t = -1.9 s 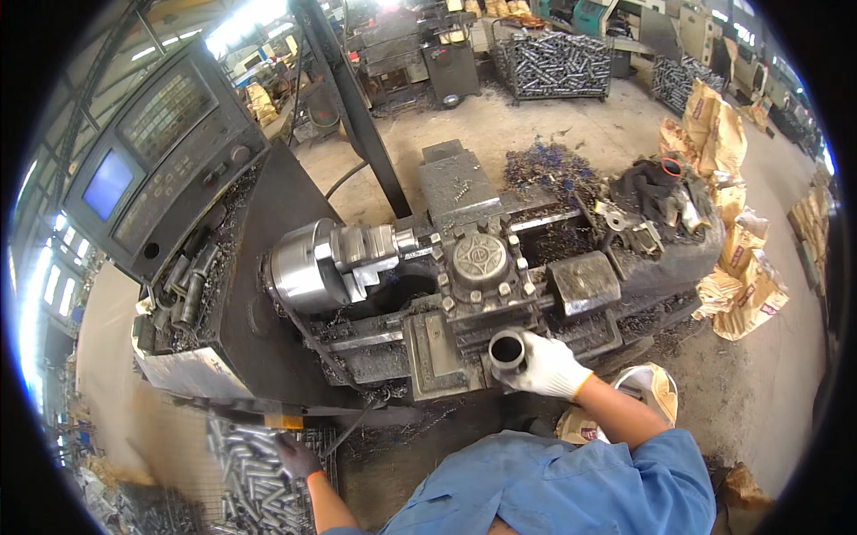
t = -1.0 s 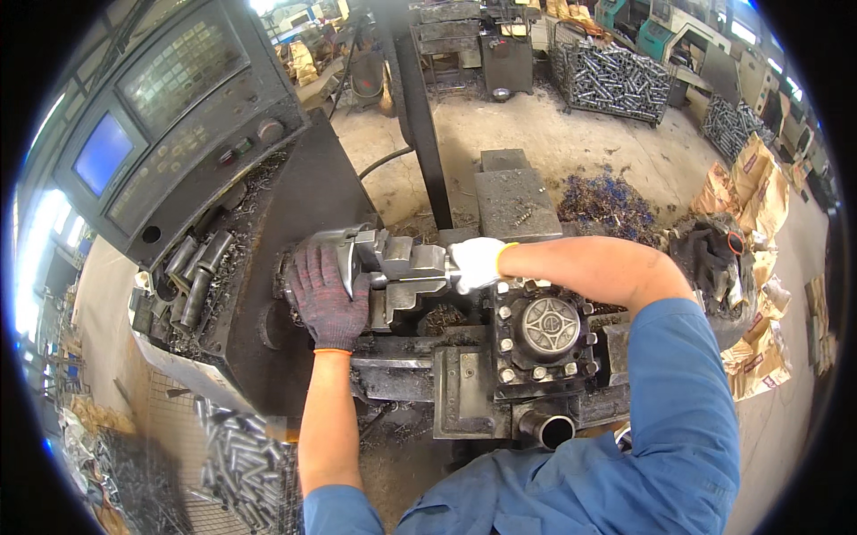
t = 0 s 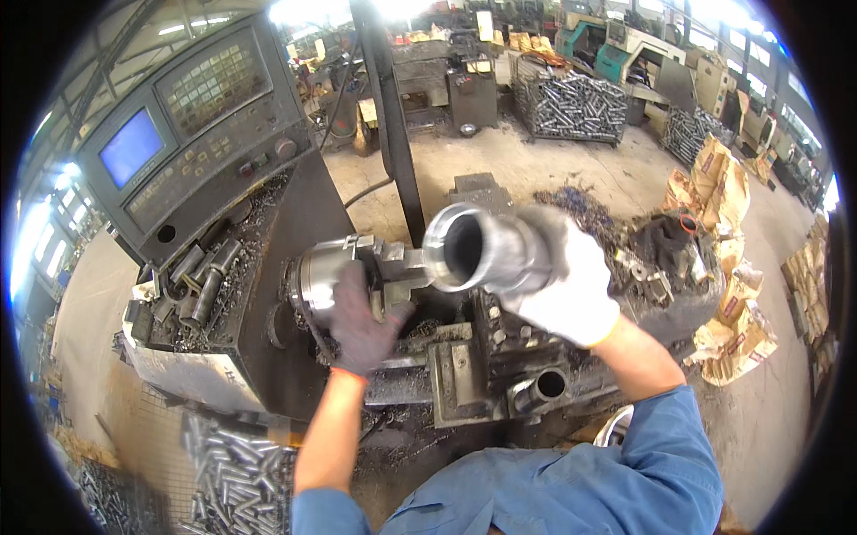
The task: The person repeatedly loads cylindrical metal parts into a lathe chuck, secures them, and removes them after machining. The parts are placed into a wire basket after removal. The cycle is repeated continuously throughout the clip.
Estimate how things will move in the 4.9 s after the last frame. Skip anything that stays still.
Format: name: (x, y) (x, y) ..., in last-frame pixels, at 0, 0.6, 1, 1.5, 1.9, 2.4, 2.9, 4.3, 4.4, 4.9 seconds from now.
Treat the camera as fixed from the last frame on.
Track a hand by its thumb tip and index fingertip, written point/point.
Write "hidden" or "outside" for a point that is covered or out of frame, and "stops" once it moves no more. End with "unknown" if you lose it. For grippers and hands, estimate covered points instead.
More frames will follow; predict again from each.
steel tube: (538, 392) (538, 392) (538, 392) (412, 415) (401, 324) (449, 269) (423, 276) (435, 278) (435, 278) hidden
steel tube: (485, 250) (485, 417) hidden hidden hidden hidden hidden hidden hidden hidden
half-round metal sleeve: (520, 267) (444, 420) (433, 424) (405, 426) (406, 344) (455, 279) hidden hidden hidden hidden
half-round metal sleeve: (522, 235) (465, 387) (465, 387) (463, 383) (423, 334) (457, 265) hidden hidden hidden hidden
left hand: (404, 306)/(352, 268) (429, 395)/(448, 390) (416, 393)/(442, 396) (409, 390)/(430, 399) (372, 342)/(389, 310) (339, 443)/(347, 438) (284, 459)/(297, 456) (420, 507)/(415, 506) outside outside
right hand: (501, 283)/(521, 213) (517, 461)/(524, 440) (572, 422)/(588, 391) (461, 401)/(470, 380) (408, 371)/(421, 331) (479, 284)/(469, 260) (455, 287)/(445, 263) (452, 451)/(442, 442) (438, 467)/(428, 461) outside

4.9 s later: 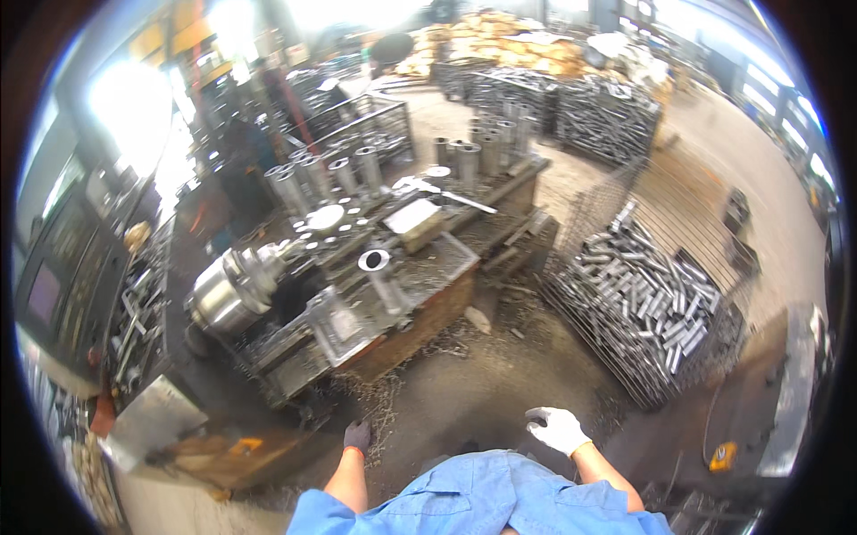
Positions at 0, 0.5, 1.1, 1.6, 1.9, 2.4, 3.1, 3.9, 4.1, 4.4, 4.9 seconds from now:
steel tube: hidden (285, 247) (285, 247) (285, 247) (285, 247) (285, 247) (282, 254) (297, 250) (305, 249) (313, 214) (306, 336)
half-round metal sleeve: hidden hidden hidden hidden hidden hidden hidden (313, 255) (320, 252) (330, 216) (334, 353)
half-round metal sleeve: hidden hidden hidden hidden hidden hidden hidden (307, 247) (315, 244) (325, 208) (330, 338)
left hand: (363, 418)/(362, 420) (259, 464)/(251, 473) (313, 458)/(322, 458) (368, 462)/(370, 461) (320, 415)/(326, 415) (309, 373)/(300, 373) (225, 270)/(210, 268) (231, 269)/(213, 265) (230, 269)/(214, 266) (229, 271)/(213, 267) (312, 334)/(309, 332)
right hand: (531, 427)/(530, 416) (461, 325)/(454, 316) (308, 245)/(303, 229) (297, 220)/(296, 219) (257, 255)/(248, 261) (279, 236)/(275, 233) (307, 269)/(290, 254) (327, 251)/(324, 246) (338, 244)/(332, 239) (342, 207)/(339, 194) (349, 370)/(358, 344)

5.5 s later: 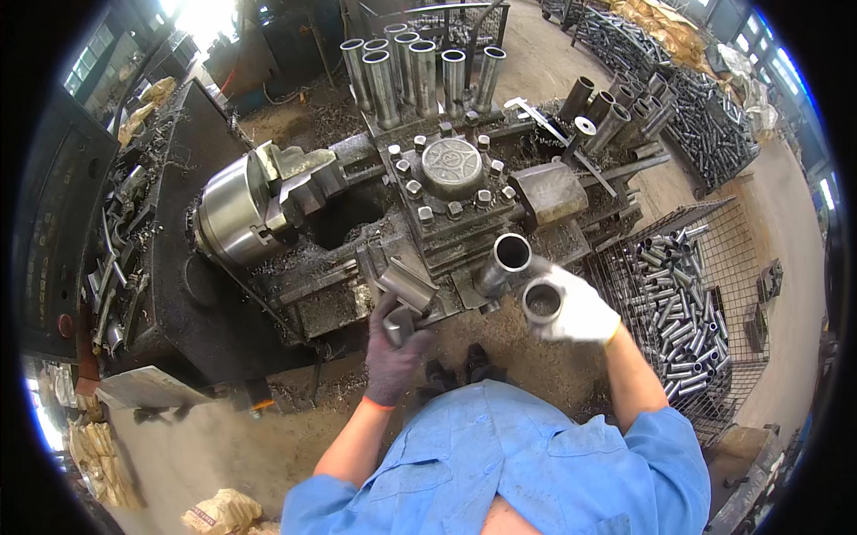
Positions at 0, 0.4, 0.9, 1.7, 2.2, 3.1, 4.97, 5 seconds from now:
steel tube: (503, 265) (424, 313) (354, 337) (356, 131) (358, 167) (349, 164) hidden hidden
steel tube: (542, 304) (496, 262) (497, 268) (497, 268) (497, 268) (497, 268) outside outside
half-round metal sleeve: (398, 325) (393, 329) (352, 346) (369, 138) (362, 177) hidden hidden hidden
half-round metal sleeve: (407, 285) (407, 285) (389, 284) (354, 118) (353, 155) hidden hidden hidden
left hand: (417, 317)/(407, 298) (421, 319)/(388, 291) (300, 319)/(346, 300) (372, 241)/(359, 226) (270, 424)/(283, 415) (194, 408)/(174, 407) (616, 505)/(616, 494) (629, 498)/(631, 485)
right hand: (524, 333)/(511, 273) (488, 294)/(488, 262) (402, 298)/(409, 277) (398, 125)/(379, 104) (384, 184)/(368, 160) (493, 146)/(479, 113) outside outside

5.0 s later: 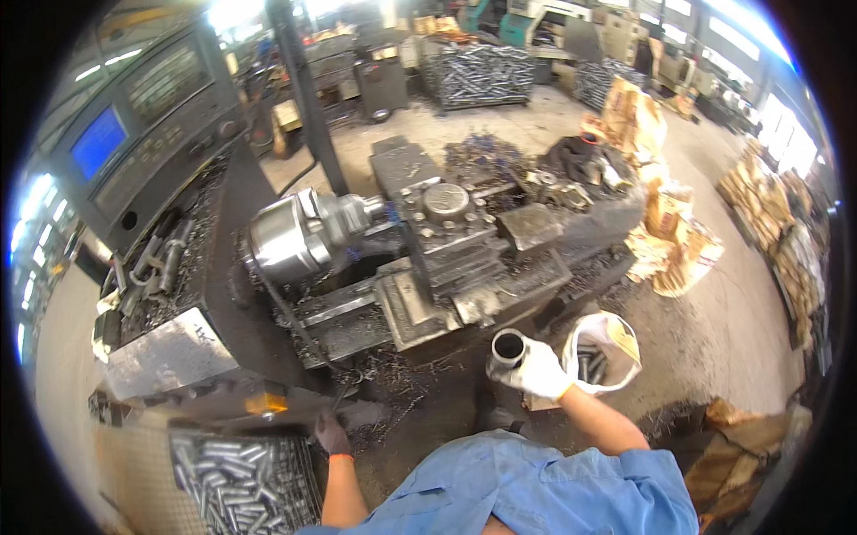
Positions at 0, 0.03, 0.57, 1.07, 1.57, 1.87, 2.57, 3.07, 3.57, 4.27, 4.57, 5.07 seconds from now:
steel tube: (374, 209) (374, 209) (374, 209) (374, 209) (374, 209) (374, 209) (379, 222) (423, 113) (424, 330) hidden hidden hidden
steel tube: (508, 353) (501, 339) (481, 277) (481, 277) (481, 277) (481, 277) (481, 277) (481, 277) (481, 277) (481, 277) (415, 360) (345, 279)
half-round metal sleeve: hidden hidden hidden hidden hidden hidden hidden (433, 132) (425, 339) (424, 352) (405, 370) (356, 298)
half-round metal sleeve: hidden hidden hidden hidden hidden hidden hidden (442, 121) (431, 319) (408, 293) (415, 317) (372, 289)
left hand: (333, 406)/(330, 408) (317, 414)/(312, 417) (262, 435)/(275, 436) (355, 405)/(353, 402) (320, 325)/(317, 319) (303, 268)/(291, 251) (313, 254)/(280, 221) (329, 212)/(305, 188) (404, 308)/(410, 307) (404, 317)/(422, 320) (398, 332)/(424, 337) (324, 283)/(348, 269)
right hand: (497, 380)/(504, 354) (491, 365)/(496, 337) (494, 227)/(487, 223) (402, 198)/(394, 210) (403, 176)/(391, 187) (367, 183)/(361, 200) (406, 226)/(408, 212) (421, 155)/(428, 122) (437, 356)/(447, 351) (514, 312)/(519, 271) (444, 340)/(418, 329) (367, 320)/(375, 294)

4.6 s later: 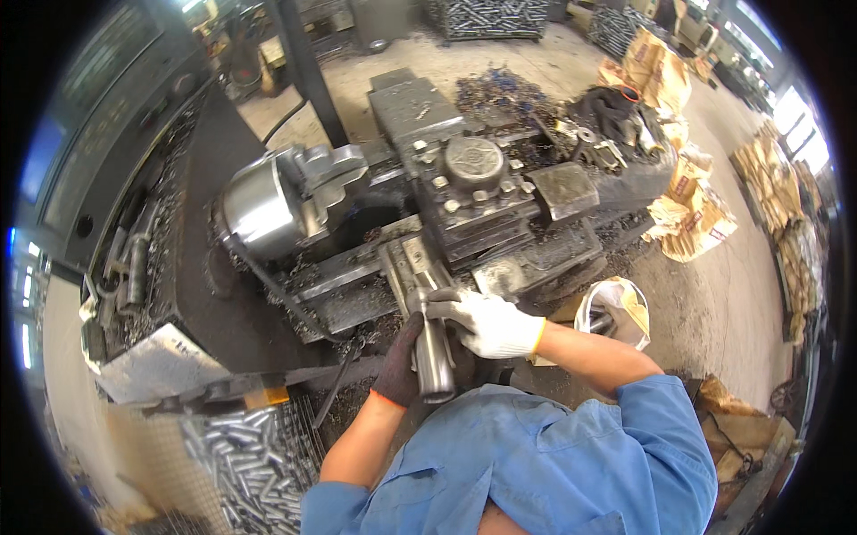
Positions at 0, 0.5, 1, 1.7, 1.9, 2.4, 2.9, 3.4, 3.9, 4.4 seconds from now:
steel tube: (431, 354) (345, 261) (395, 153) (368, 168) (377, 161) (377, 161) (377, 161) hidden hidden hidden
half-round metal sleeve: (418, 358) (358, 279) (405, 158) hidden hidden hidden hidden hidden hidden hidden
half-round metal sleeve: (428, 297) (376, 262) (400, 149) hidden hidden hidden hidden hidden hidden hidden
left hand: (409, 316)/(439, 317) (318, 267)/(347, 241) (330, 353)/(335, 340) (279, 421)/(288, 420) (267, 417)/(253, 418) (183, 147)/(145, 126) (426, 506)/(424, 502) (679, 478)/(680, 469) (634, 506)/(636, 505) outside
right hand: (464, 327)/(434, 315) (374, 308)/(380, 269) (427, 149)/(411, 133) (382, 167)/(360, 140) (435, 134)/(419, 102) (510, 251)/(491, 226) (356, 411)/(319, 398) (385, 479)/(380, 481) (388, 503)/(381, 494) (346, 534)/(348, 531)

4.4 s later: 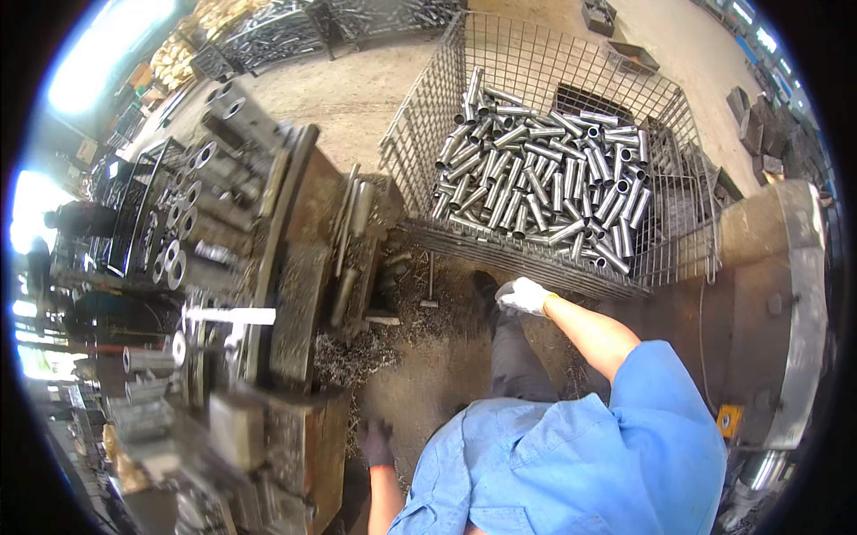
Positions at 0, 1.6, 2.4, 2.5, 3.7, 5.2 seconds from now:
steel tube: (192, 505) (192, 505) (192, 505) (192, 505) (194, 490) outside
steel tube: hidden (489, 246) (272, 518) (274, 513) (263, 503) (263, 503)
left hand: (381, 422)/(373, 417) (451, 240)/(433, 200) (275, 527)/(263, 527) (275, 519)/(260, 518) (201, 528)/(176, 529) outside
right hand: (501, 301)/(498, 299) (501, 245)/(484, 246) (293, 531)/(267, 512) (293, 525)/(269, 509) (202, 465)/(188, 457) outside

